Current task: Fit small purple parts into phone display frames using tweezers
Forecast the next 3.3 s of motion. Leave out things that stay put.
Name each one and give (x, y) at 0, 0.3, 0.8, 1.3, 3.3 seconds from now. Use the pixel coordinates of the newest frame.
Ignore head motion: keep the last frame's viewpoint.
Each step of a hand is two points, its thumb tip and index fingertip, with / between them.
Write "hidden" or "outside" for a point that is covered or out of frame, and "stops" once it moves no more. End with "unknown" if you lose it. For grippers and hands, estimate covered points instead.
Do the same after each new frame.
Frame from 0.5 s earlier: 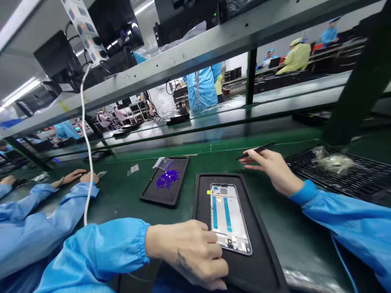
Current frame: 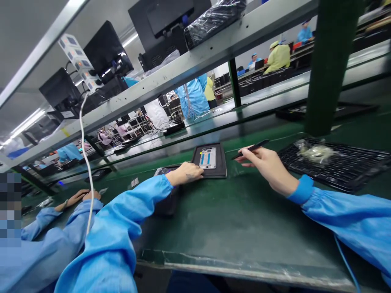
black tweezers: (252, 148) (244, 157) (242, 162) (240, 161) hidden
black foam tray: (209, 160) (201, 147) (193, 148) stops
black foam tray: (318, 112) (318, 112) (318, 112) (318, 112) (268, 131)
silver phone display frame: (208, 158) (200, 146) (193, 147) stops
left hand: (201, 177)/(198, 174) (195, 162)/(194, 156) (207, 178)/(204, 175) (203, 243)/(208, 234) (256, 149)/(255, 143)
right hand: (238, 149)/(238, 153) (234, 158)/(235, 161) (233, 163)/(233, 167) (230, 164)/(230, 167) (217, 237)/(217, 238)

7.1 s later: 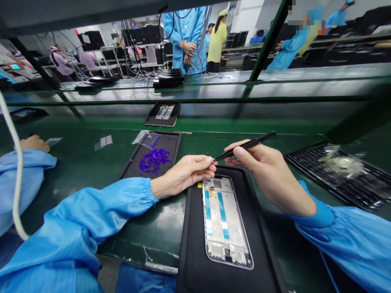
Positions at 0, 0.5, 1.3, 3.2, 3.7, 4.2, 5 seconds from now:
black tweezers: (246, 146) (245, 147) (241, 148) (224, 156) (236, 163) (233, 165) (233, 163)
silver phone display frame: (225, 220) (225, 220) (225, 220) (224, 211) (228, 215) stops
left hand: (215, 159)/(215, 164) (217, 158)/(213, 164) (219, 159)/(219, 167) (227, 250)/(235, 257) (221, 254)/(233, 255) (219, 259)/(230, 251) (223, 255)/(227, 240)
right hand: (231, 147)/(226, 150) (230, 148)/(225, 152) (230, 146)/(226, 152) (221, 156)/(222, 162) (223, 165)/(221, 167) (220, 167)/(218, 170) (220, 166)/(218, 167)

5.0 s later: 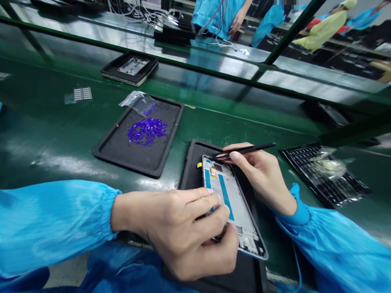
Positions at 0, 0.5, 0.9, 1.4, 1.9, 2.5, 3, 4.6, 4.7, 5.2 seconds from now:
black tweezers: (244, 150) (245, 150) (243, 152) (241, 155) (251, 148) (312, 138) (322, 180) hidden hidden hidden
black foam tray: (224, 213) (224, 213) (224, 213) (224, 213) (224, 213) (228, 215) (221, 110) (184, 82) stops
black foam tray: (325, 114) (325, 114) (325, 114) (325, 114) (325, 114) (325, 114) (325, 114) (295, 114) (288, 114) (258, 136)
silver phone display frame: (231, 205) (231, 205) (231, 205) (230, 205) (216, 200) (209, 184) (210, 102) (183, 79) stops
silver phone display frame: (332, 113) (332, 113) (332, 113) (332, 113) (332, 113) (332, 113) (332, 113) (305, 111) (294, 108) (270, 126)
left hand: (221, 244)/(227, 230) (220, 244)/(227, 230) (220, 244)/(226, 230) (219, 248)/(225, 231) (209, 244)/(213, 233) (201, 261)/(187, 246) (209, 131)/(207, 123) (291, 135)/(297, 128) (277, 132)/(281, 124) (221, 145)/(221, 140)
right hand: (229, 150)/(223, 150) (229, 150)/(224, 150) (229, 152)/(221, 154) (228, 155)/(220, 155) (234, 148)/(229, 148) (304, 131)/(277, 132) (311, 179)/(287, 169) (201, 207)/(207, 215) (203, 212)/(203, 213) (323, 217)/(309, 196)

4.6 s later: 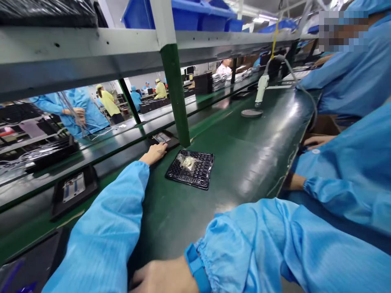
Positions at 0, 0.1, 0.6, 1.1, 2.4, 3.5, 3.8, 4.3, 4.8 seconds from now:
black tweezers: hidden hidden hidden (95, 203) (110, 208) (106, 218) (101, 233) (99, 236) (102, 231)
black foam tray: (162, 141) (158, 144) (120, 192) outside outside stops
silver phone display frame: (161, 138) (155, 142) (106, 192) outside outside stops
left hand: (167, 154)/(165, 148) (158, 160)/(157, 154) (102, 227)/(104, 219) outside outside (81, 270)/(88, 263) (82, 276)/(87, 266) (76, 280)/(79, 270) (71, 276)/(76, 270)
right hand: outside outside (113, 260)/(102, 252) (76, 215)/(89, 208) (96, 217)/(107, 215) (88, 233)/(95, 227) (85, 247)/(92, 245) (83, 253)/(90, 252) (87, 244)/(96, 242)

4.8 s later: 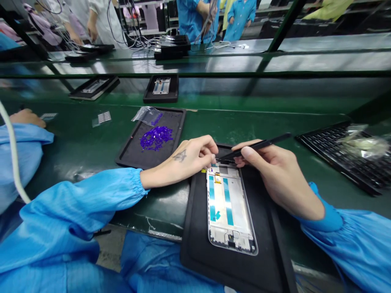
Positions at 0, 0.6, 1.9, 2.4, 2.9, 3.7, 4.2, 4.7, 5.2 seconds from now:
black tweezers: (254, 147) (242, 157) (268, 144) (270, 149) (267, 148) (270, 147) (269, 147) (267, 147) (266, 148)
left hand: (212, 156)/(216, 156) (211, 151)/(213, 154) (222, 157)/(218, 159) (226, 161)/(219, 161) (225, 161)/(220, 161) (230, 156)/(221, 158) (232, 149)/(225, 157) (236, 151)/(225, 163) (236, 152)/(224, 163)
right hand: (239, 147)/(233, 150) (227, 162)/(221, 161) (253, 144)/(242, 142) (249, 149)/(241, 149) (250, 148)/(240, 146) (252, 146)/(243, 144) (252, 147)/(242, 144) (251, 146)/(241, 145) (248, 147)/(238, 146)

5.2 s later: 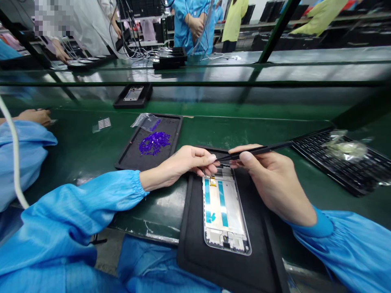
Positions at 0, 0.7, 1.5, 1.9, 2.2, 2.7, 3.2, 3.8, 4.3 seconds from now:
black tweezers: (254, 151) (257, 152) (241, 146) (238, 154) (239, 155) (238, 157) (239, 157) (239, 155) (238, 159)
silver phone display frame: (224, 208) (224, 208) (224, 206) (236, 214) stops
left hand: (228, 155)/(218, 166) (222, 150)/(220, 158) (223, 251)/(238, 218) (238, 269)/(224, 226) (238, 271)/(227, 230) (229, 263)/(227, 231) (239, 277)/(226, 231) (229, 258)/(226, 230) (228, 260)/(228, 232)
right hand: (238, 151)/(230, 150) (241, 150)/(233, 149) (227, 148)/(226, 152) (225, 156)/(222, 159) (224, 158)/(221, 161) (222, 161)/(218, 163) (225, 159)/(219, 165) (223, 159)/(218, 164) (223, 161)/(217, 165)

